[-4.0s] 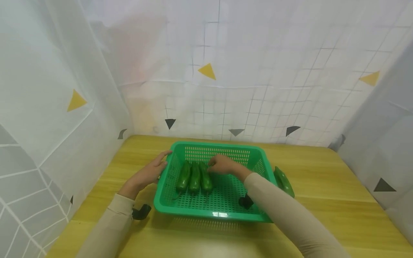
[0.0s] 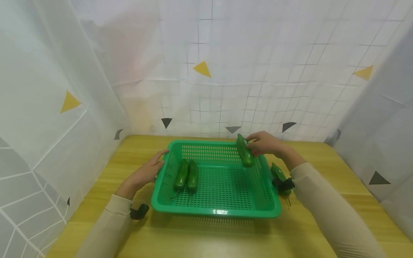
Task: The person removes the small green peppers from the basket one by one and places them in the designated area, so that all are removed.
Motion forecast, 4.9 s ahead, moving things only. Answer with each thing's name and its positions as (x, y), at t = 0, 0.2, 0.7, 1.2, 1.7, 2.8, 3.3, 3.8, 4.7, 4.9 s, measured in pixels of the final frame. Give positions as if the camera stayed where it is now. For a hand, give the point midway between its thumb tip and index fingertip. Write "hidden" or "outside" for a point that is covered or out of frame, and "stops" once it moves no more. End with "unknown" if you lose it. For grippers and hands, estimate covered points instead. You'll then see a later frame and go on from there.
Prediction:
small green pepper: (245, 152) (249, 152) (262, 153) (275, 157) (284, 162) (293, 178) stops
right hand: (250, 144) (254, 145) (266, 145) (279, 149) (289, 155) (297, 170) (297, 171) (294, 161) (280, 142) (276, 139)

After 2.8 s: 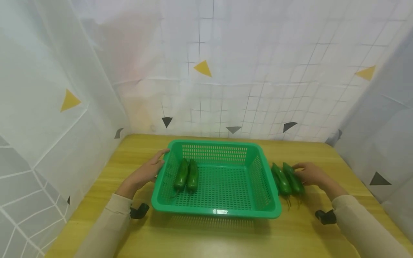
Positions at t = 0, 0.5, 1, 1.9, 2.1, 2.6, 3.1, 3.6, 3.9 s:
right hand: (298, 171) (298, 172) (295, 161) (281, 143) (277, 140) (270, 136) (258, 133) (247, 133) (239, 137)

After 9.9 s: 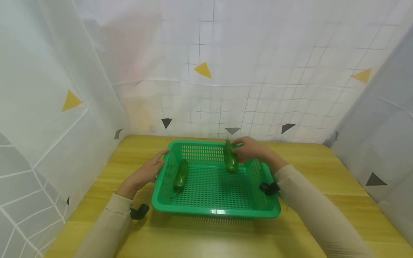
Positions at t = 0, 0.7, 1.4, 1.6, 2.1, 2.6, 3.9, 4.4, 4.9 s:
small green pepper: (230, 158) (240, 153) (252, 154) (257, 154) (266, 157) (277, 158) (300, 172) (305, 176) (302, 179)
right hand: (236, 149) (246, 146) (257, 146) (263, 146) (271, 148) (283, 149) (305, 163) (310, 166) (306, 170)

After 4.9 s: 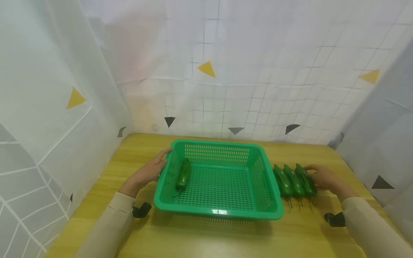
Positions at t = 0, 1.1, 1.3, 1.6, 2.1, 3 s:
right hand: (310, 172) (309, 162) (305, 159) (298, 155) (285, 147) (266, 139)

